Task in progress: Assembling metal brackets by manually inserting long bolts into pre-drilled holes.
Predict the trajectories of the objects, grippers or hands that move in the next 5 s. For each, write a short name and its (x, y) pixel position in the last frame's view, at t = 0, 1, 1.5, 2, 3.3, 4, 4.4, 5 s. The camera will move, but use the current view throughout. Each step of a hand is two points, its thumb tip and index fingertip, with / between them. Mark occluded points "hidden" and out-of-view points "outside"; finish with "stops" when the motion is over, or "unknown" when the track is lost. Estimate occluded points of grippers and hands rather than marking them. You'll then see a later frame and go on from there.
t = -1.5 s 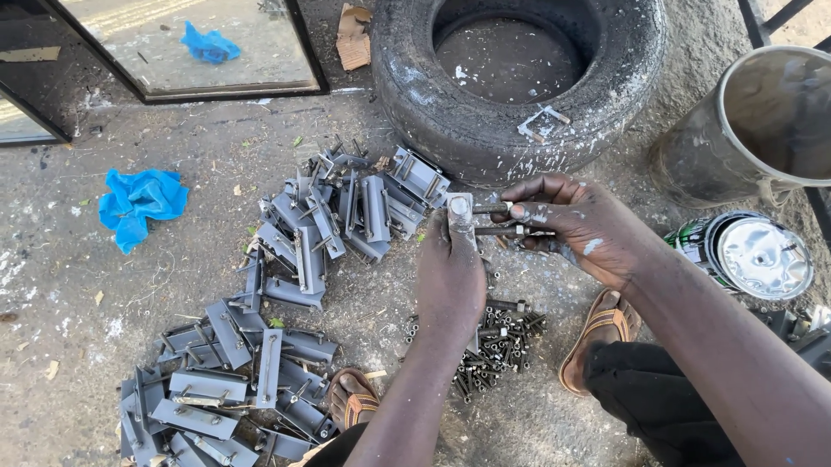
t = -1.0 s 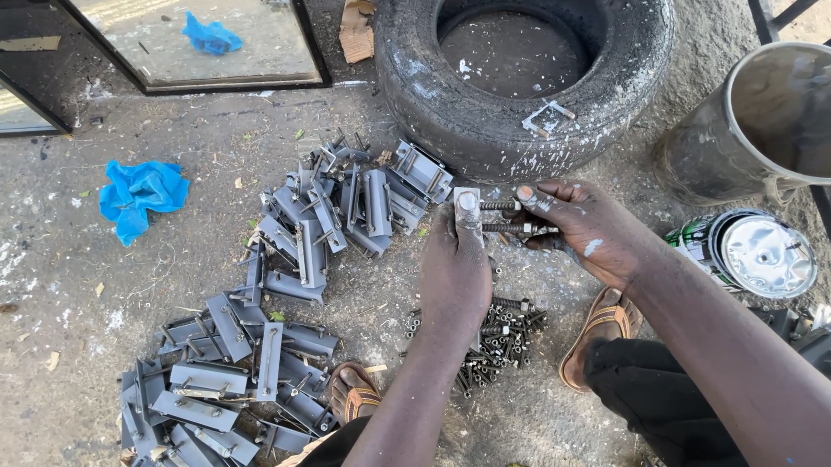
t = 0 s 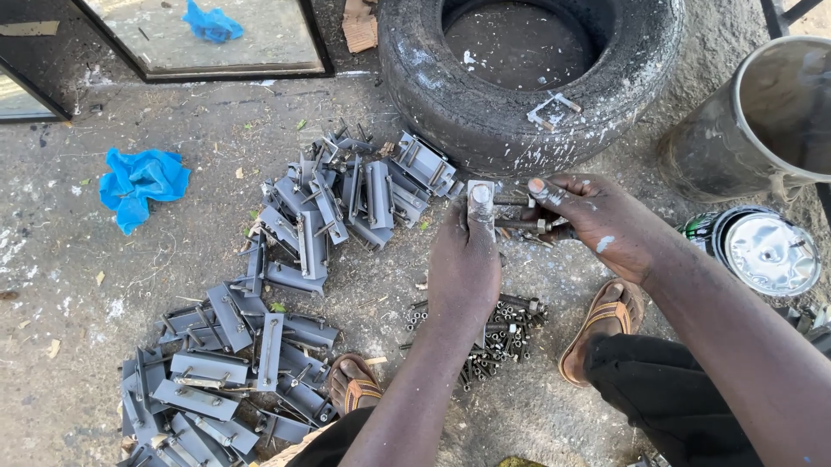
small steel hex nut: (532, 201) (533, 209) (536, 218) (530, 213) (527, 215) (529, 215) stops
left hand: (477, 199)/(487, 209) (472, 220)/(474, 216) (490, 211)/(495, 228) (476, 204)/(487, 219) (484, 204)/(488, 219) (485, 208)/(494, 224) (485, 205)/(498, 229) (483, 204)/(493, 223)
right hand: (520, 181)/(516, 209) (551, 203)/(541, 200) (536, 221)/(537, 228) (527, 211)/(523, 228) (526, 205)/(527, 218) (531, 208)/(538, 234) (530, 214)/(528, 229) (535, 203)/(538, 234)

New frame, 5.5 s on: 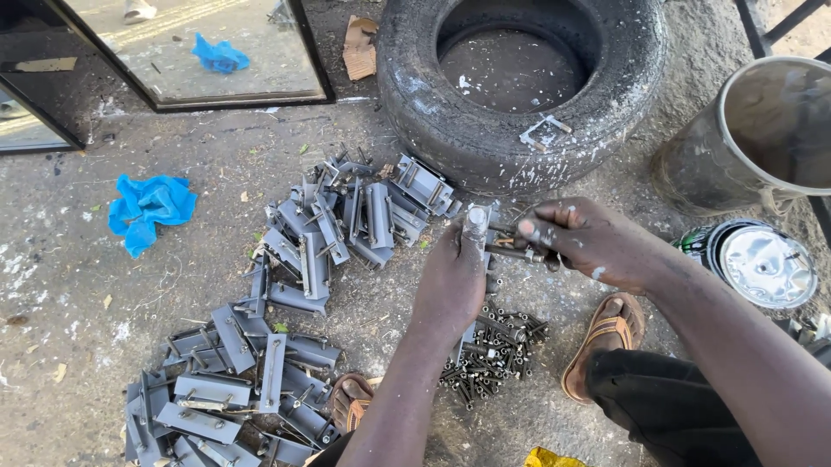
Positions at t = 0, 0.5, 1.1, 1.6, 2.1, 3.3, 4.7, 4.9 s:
gray metal bracket with long bolts: (486, 243) (491, 245) (464, 268) (743, 248) outside hidden hidden hidden
left hand: (471, 224)/(475, 234) (477, 225)/(490, 243) (435, 235)/(448, 237) (753, 242)/(724, 214) outside (383, 301)/(390, 307) (314, 230)/(314, 231) (322, 218)/(320, 220)
right hand: (522, 222)/(524, 247) (521, 233)/(521, 246) (499, 254)/(505, 250) (758, 272)/(746, 261) outside (425, 310)/(425, 298) (454, 343)/(448, 323) (450, 352)/(447, 331)

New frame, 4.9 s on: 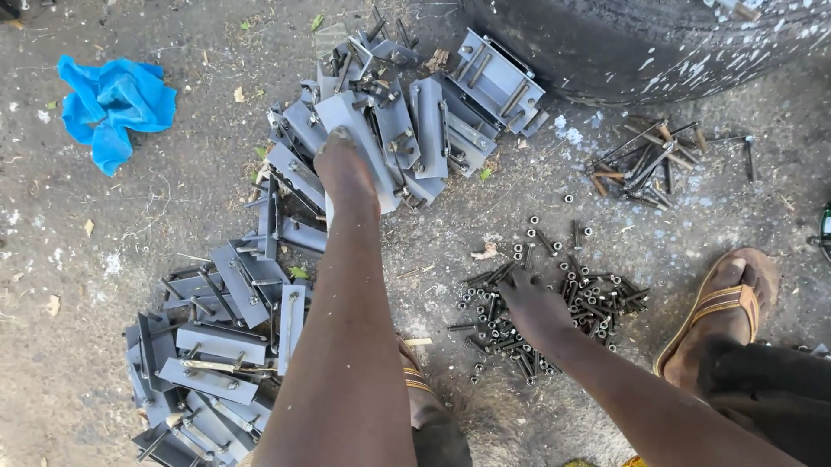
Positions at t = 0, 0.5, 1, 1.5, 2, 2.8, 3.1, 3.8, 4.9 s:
gray metal bracket with long bolts: (360, 150) (369, 156) (461, 153) (689, 332) (547, 250) (509, 247) (558, 253) (586, 249) (582, 245)
small steel hex nut: hidden hidden hidden hidden (705, 272) (657, 348) (675, 348) (700, 336) (689, 337)
left hand: (346, 136)/(342, 137) (356, 142)/(345, 142) (396, 88)/(438, 85) (689, 241)/(696, 260) (467, 137)/(613, 145) (478, 217)/(488, 140) (574, 207)/(647, 170) (556, 158)/(646, 163) (582, 189)/(647, 186)
right hand: (508, 315)/(505, 289) (521, 316)/(503, 302) (607, 129)/(576, 146) outside (730, 296)/(695, 251) (668, 371)/(641, 363) (682, 321)/(665, 399) (755, 410)/(694, 309) (738, 395)/(705, 315)

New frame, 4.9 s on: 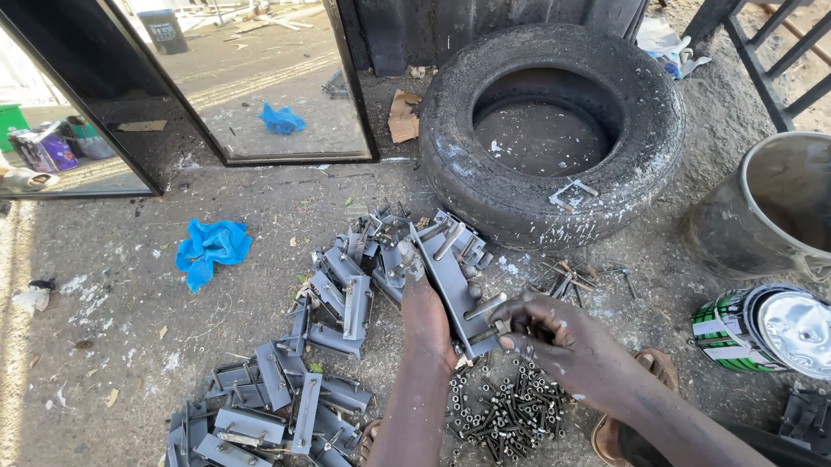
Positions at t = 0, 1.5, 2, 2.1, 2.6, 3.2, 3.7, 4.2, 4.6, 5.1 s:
small steel hex nut: (501, 327) (501, 327) (503, 332) (504, 333) (503, 335) (505, 339) (504, 337) (511, 345) (508, 334) (507, 336)
small steel hex nut: hidden (524, 299) (518, 303) (521, 301) (513, 307) (521, 309) (521, 311) (529, 317) (519, 304) (519, 305)
left hand: (448, 267)/(465, 265) (430, 254)/(463, 262) (426, 275)/(459, 272) (425, 273)/(463, 272) (428, 273)/(458, 276) (431, 272)/(464, 282) (426, 276)/(460, 278) (428, 274)/(464, 278) (422, 280)/(443, 269) (417, 270)/(460, 273)
right hand: (520, 349)/(507, 318) (532, 307)/(511, 295) (542, 315)/(505, 294) (537, 312)/(507, 290) (530, 312)/(504, 303) (530, 314)/(510, 307) (530, 317)/(511, 296) (536, 301)/(537, 332) (544, 315)/(529, 312) (538, 309)/(534, 302)

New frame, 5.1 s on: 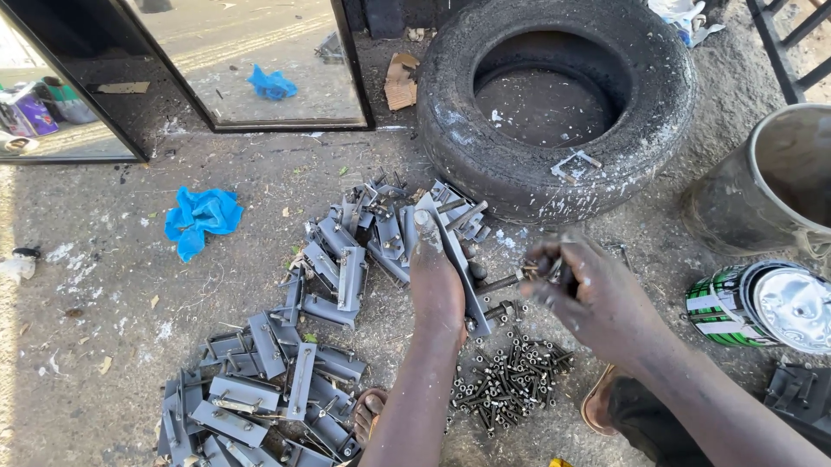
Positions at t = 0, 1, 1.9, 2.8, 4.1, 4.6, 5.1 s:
gray metal bracket with long bolts: (453, 265) (457, 265) (460, 266) (477, 264) (481, 271) stops
small steel hex nut: (506, 307) (507, 310) (510, 311) (528, 302) (531, 307) stops
left hand: (416, 239)/(461, 242) (421, 240)/(463, 239) (421, 236)/(461, 247) (449, 235)/(476, 247) (440, 234)/(485, 253) (440, 234)/(486, 257) (448, 246)/(475, 252)
right hand: (541, 280)/(536, 273) (538, 284)/(536, 286) (549, 269)/(558, 297) (550, 354)/(549, 354) (528, 396)/(520, 353) (522, 380)/(520, 360) (537, 342)/(538, 341)

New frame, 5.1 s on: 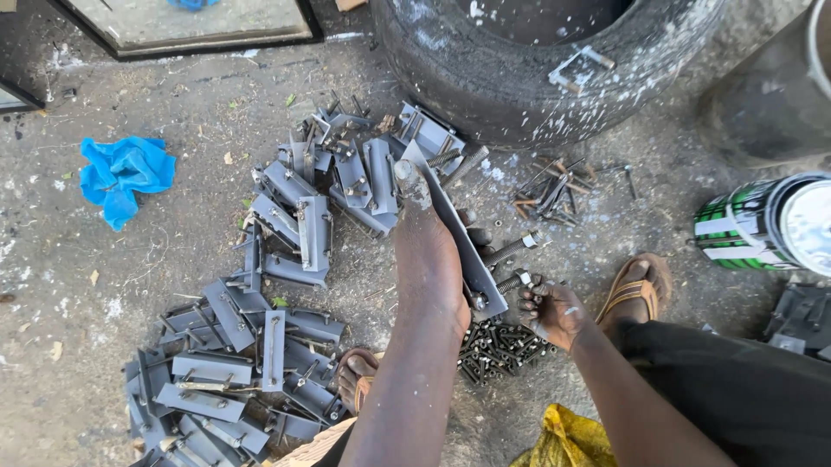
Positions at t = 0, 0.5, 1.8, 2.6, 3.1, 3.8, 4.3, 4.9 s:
gray metal bracket with long bolts: (457, 231) (463, 234) (497, 225) (459, 228) (454, 224) (452, 221) (660, 230) hidden
small steel hex nut: (523, 278) (526, 274) (553, 286) (520, 299) (517, 290) (519, 294) (755, 368) hidden
small steel hex nut: (528, 240) (533, 233) (567, 253) (535, 262) (532, 256) (529, 257) (817, 443) hidden
small steel hex nut: hidden hidden (563, 147) (520, 145) (510, 139) (514, 137) hidden hidden
left hand: (414, 201)/(452, 203) (405, 198)/(458, 200) (457, 193)/(511, 207) (428, 183)/(455, 183) (424, 179)/(472, 202) (401, 162)/(474, 195) (668, 20)/(748, 133) unknown
right hand: (532, 289)/(532, 287) (569, 199)/(559, 187) (567, 164)/(545, 137) (522, 129)/(522, 163) (513, 155)/(503, 150) (520, 158)/(527, 167) outside unknown

